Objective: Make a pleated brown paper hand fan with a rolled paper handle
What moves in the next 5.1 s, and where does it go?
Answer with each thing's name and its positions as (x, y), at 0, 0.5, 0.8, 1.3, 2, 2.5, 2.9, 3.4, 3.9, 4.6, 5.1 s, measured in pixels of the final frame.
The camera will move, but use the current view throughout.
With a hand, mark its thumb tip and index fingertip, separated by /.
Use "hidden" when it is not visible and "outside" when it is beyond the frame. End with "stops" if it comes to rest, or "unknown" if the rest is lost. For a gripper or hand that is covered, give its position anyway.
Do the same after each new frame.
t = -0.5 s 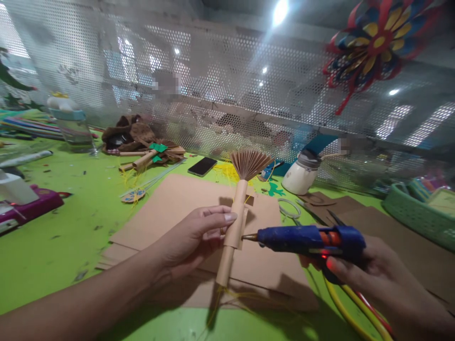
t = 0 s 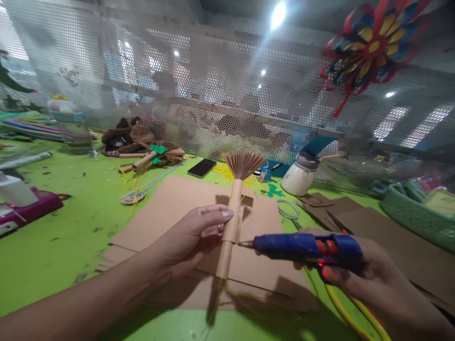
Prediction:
pleated brown paper fan with rolled handle: (235, 204) (225, 190) (219, 181) (218, 179) (226, 180) (223, 186) (226, 188) (227, 192) (230, 194) stops
blue hot glue gun: (309, 250) (284, 210) (265, 206) (269, 216) stops
right hand: (318, 263)/(301, 256) (282, 217)/(278, 207) (271, 214)/(265, 204) (251, 226)/(246, 234) (233, 236)/(232, 228) (236, 239)/(232, 240) (235, 246)/(228, 244) (234, 245)/(228, 245) (234, 247)/(230, 255) (237, 243)/(235, 253) (229, 247)/(225, 262)

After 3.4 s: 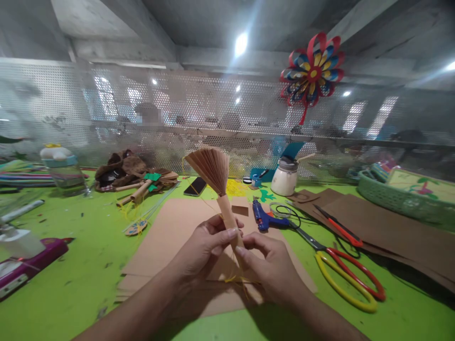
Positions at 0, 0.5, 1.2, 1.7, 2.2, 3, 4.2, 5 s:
left hand: (239, 231)/(238, 225) (241, 233)/(238, 227) (240, 231)/(236, 226) (241, 230)/(238, 227) (237, 225)/(238, 230) (241, 228)/(243, 234) (233, 221)/(247, 225) (240, 224)/(240, 226)
right hand: (238, 249)/(233, 251) (238, 251)/(237, 259) (241, 247)/(241, 257) (234, 252)/(234, 267) (233, 252)/(235, 268) (229, 258)/(228, 267) (238, 259)/(228, 266) (236, 256)/(238, 264)

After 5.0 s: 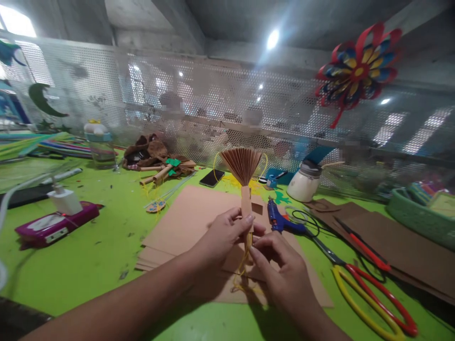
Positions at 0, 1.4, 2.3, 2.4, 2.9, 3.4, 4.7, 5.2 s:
pleated brown paper fan with rolled handle: (246, 200) (243, 198) (239, 196) (240, 196) (239, 196) (240, 200) (239, 201) (236, 197)
left hand: (259, 217)/(257, 220) (251, 213)/(249, 218) (249, 207)/(255, 215) (249, 207)/(256, 216) (245, 206)/(248, 213) (255, 213)/(248, 216) (252, 212)/(247, 219) (242, 209)/(244, 208)
right hand: (251, 248)/(252, 256) (260, 241)/(257, 250) (256, 253)/(257, 270) (256, 254)/(257, 271) (253, 260)/(254, 276) (256, 254)/(255, 263) (244, 291)/(238, 296) unknown

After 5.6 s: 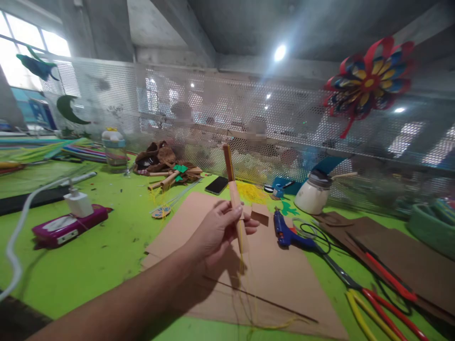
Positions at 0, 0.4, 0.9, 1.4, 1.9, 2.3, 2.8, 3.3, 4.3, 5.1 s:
pleated brown paper fan with rolled handle: (235, 200) (245, 208) (248, 214) (249, 219) (250, 217) (250, 217) (244, 217) (241, 219) (249, 218) (250, 217)
left hand: (244, 210)/(243, 207) (262, 228)/(251, 222) (255, 219)/(259, 230) (255, 224)/(260, 235) (260, 224)/(261, 234) (260, 227)/(257, 230) (252, 219)/(253, 221) (250, 219)/(252, 229) (254, 218)/(261, 221) (258, 227)/(257, 235)

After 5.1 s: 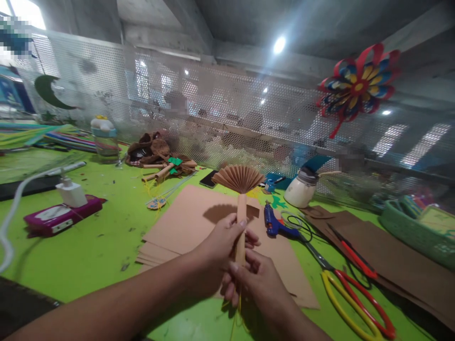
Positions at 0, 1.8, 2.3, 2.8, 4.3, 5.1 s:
pleated brown paper fan with rolled handle: (242, 209) (183, 183) (190, 194) (196, 203) stops
rectangular brown paper strip: hidden hidden hidden hidden (324, 228) (258, 221)
left hand: (249, 218)/(248, 226) (175, 204)/(179, 199) unknown
right hand: (225, 262)/(224, 265) (244, 257)/(243, 266) (240, 254)/(242, 261) (248, 240)/(248, 251) (358, 199)/(343, 199) (267, 229)/(262, 226)

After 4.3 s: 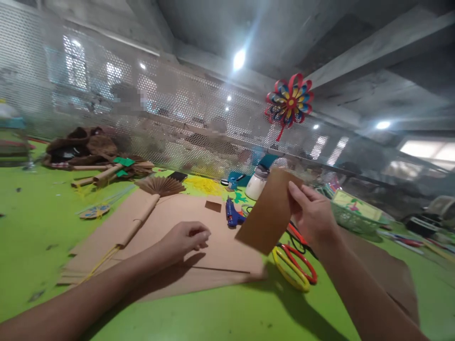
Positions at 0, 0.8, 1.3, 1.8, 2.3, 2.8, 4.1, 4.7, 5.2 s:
rectangular brown paper strip: (270, 211) (217, 214) (222, 249) stops
right hand: (289, 184)/(282, 186) (225, 220)/(221, 219) (230, 256)/(227, 260) (229, 264)/(229, 273) (225, 265)/(223, 273) (230, 265)/(230, 274) (240, 260)/(245, 267) (242, 260)/(247, 268) (246, 262)/(251, 268)

